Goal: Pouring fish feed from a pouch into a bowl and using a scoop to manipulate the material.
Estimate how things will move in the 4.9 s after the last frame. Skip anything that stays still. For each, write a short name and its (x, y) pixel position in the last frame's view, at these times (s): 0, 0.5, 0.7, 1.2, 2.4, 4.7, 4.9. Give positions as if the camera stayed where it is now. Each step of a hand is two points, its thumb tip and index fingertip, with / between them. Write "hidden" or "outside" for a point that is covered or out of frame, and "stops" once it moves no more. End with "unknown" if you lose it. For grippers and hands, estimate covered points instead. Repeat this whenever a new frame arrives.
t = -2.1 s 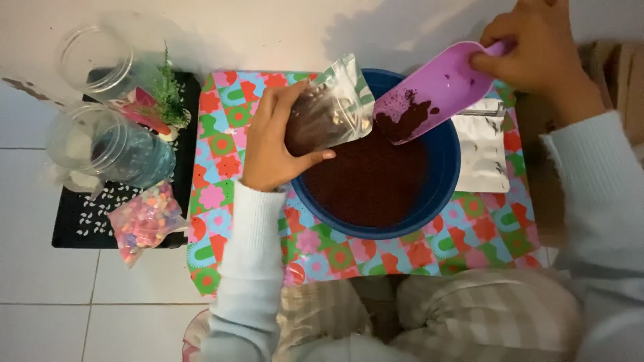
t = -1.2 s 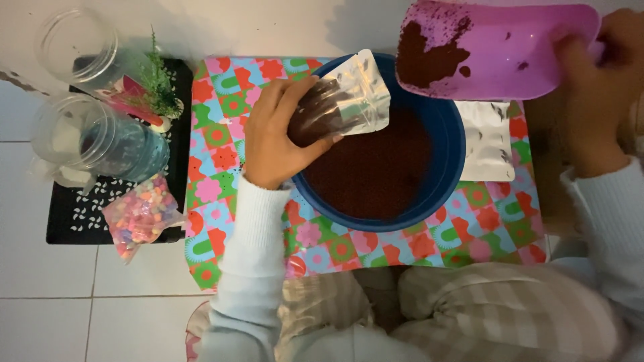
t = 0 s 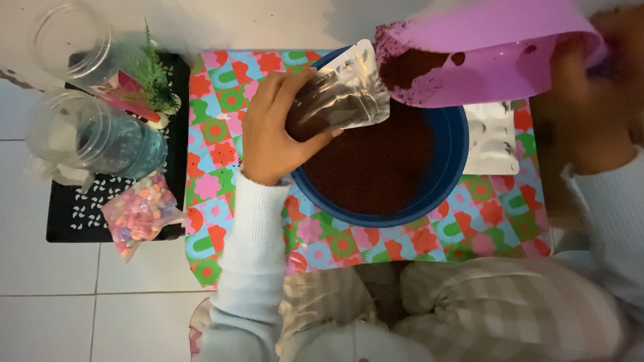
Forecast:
clear and silver feed pouch: (338, 93) (340, 94) (341, 94) (340, 92) (337, 91) (324, 86) (309, 84)
pink plastic scoop: (491, 55) (499, 52) (500, 50) (495, 54) (482, 57) (429, 75) (426, 82)
left hand: (339, 130)/(313, 73) (338, 130)/(315, 73) (340, 131)/(315, 76) (342, 125)/(315, 73) (340, 124)/(311, 71) (340, 129)/(319, 53) (326, 121)/(307, 43)
right hand: (569, 23)/(579, 37) (591, 30)/(598, 21) (581, 31)/(588, 31) (583, 40)/(592, 34) (568, 54)/(601, 91) (463, 43)/(474, 46) (456, 56)/(466, 48)

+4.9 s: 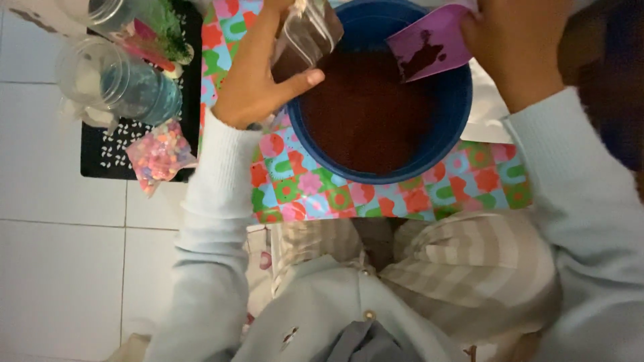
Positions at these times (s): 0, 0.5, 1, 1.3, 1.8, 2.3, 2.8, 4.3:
clear and silver feed pouch: (306, 38) (316, 51) (349, 50) (343, 59) (342, 56) (336, 55) (335, 52) (343, 54)
pink plastic scoop: (436, 41) (440, 39) (439, 44) (435, 47) (449, 61) (430, 45) (439, 45) (428, 57)
left hand: (321, 76)/outside (332, 91)/(315, 8) (359, 94)/(356, 4) (354, 102)/(352, 15) (350, 101)/(354, 10) (346, 100)/(347, 7) (344, 96)/(345, 7) (348, 93)/(346, 21)
right hand: (470, 13)/(480, 5) (480, 6)/(495, 6) (474, 11)/(471, 13) (461, 15)/(478, 10) (485, 36)/(488, 33) (470, 8)/(482, 18) outside/(507, 9) (466, 26)/(482, 32)

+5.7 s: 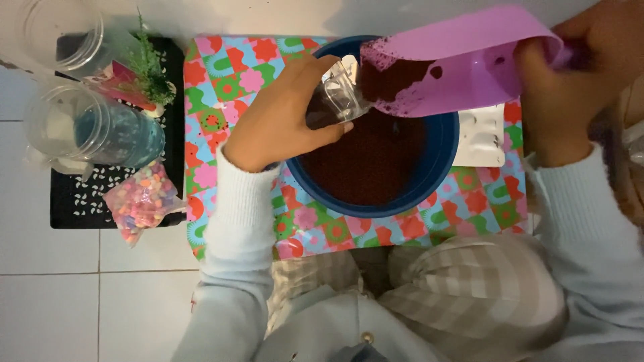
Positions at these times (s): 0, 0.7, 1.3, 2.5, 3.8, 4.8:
clear and silver feed pouch: (336, 94) (336, 97) (338, 93) (287, 76) (327, 98) (326, 99)
pink plastic scoop: (463, 64) (454, 69) (470, 62) (444, 80) (432, 85) (451, 97)
left hand: (345, 127)/(342, 61) (348, 128)/(343, 62) (345, 127)/(340, 60) (306, 104)/(274, 24) (330, 133)/(325, 54) (329, 137)/(326, 60)
right hand: (545, 42)/(556, 61) (518, 33)/(548, 94) (546, 23)/(564, 74) (483, 56)/(498, 54) (473, 64)/(486, 61) (496, 77)/(492, 61)

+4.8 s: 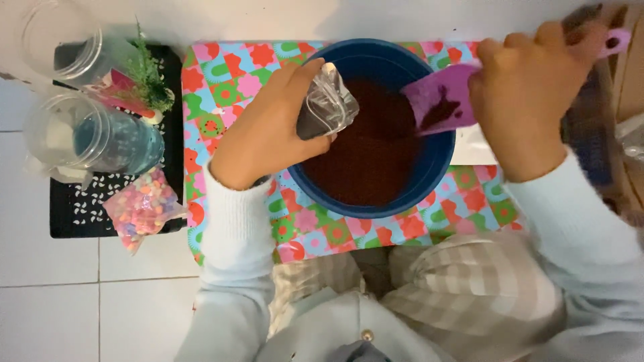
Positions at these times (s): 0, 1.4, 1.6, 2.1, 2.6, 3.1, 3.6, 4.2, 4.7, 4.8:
pink plastic scoop: (448, 99) (407, 83) (404, 84) (391, 152) (375, 100) (361, 118) (380, 152) (359, 105) (385, 84) (375, 92)
right hand: (491, 78)/(487, 62) (456, 57)/(470, 68) (445, 68)/(459, 79) (411, 121)/(436, 114) (409, 84)/(419, 94) (392, 100)/(404, 115) (397, 123)/(416, 124) (394, 94)/(405, 109) (421, 93)/(429, 109) (407, 96)/(416, 117)

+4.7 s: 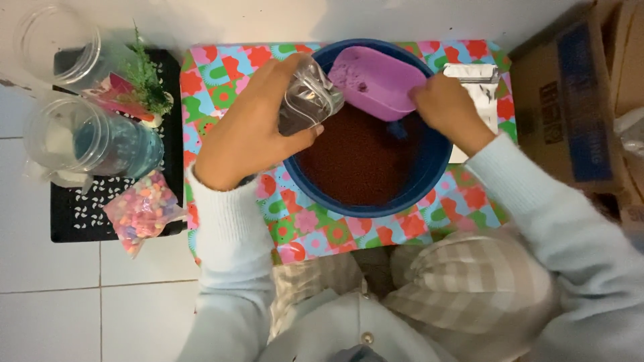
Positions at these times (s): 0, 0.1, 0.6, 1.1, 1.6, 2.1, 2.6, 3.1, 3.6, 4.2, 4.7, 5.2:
pink plastic scoop: (380, 82) (371, 91) (355, 145) (406, 135) (368, 141) (394, 99) (442, 119) (402, 154) (374, 124) (383, 142) (406, 100) (395, 126)
right hand: (417, 91)/(425, 107) (403, 94)/(412, 115) (382, 126)/(401, 131) (423, 112)/(436, 108) (390, 115)/(399, 110) (446, 55)/(450, 78) (494, 88)/(498, 90) (431, 122)/(440, 124) (415, 102)/(420, 106) (423, 100)/(423, 118) (455, 83)/(457, 75) (431, 116)/(434, 119)

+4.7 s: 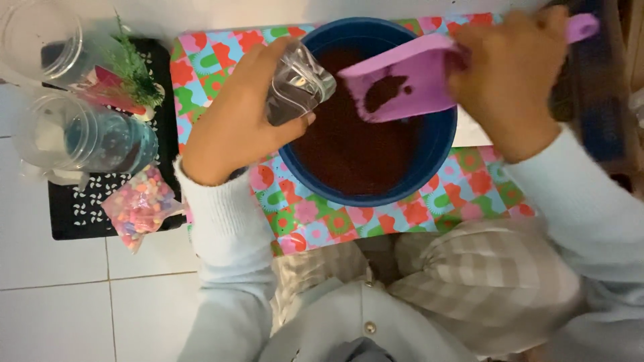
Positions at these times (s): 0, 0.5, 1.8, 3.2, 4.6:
pink plastic scoop: (406, 81) (396, 110) (383, 92) (383, 82) (394, 56)
right hand: (458, 61)/(461, 52) (434, 98)/(437, 100) (430, 61)/(430, 75) (431, 39)/(438, 61) (455, 27)/(454, 40)

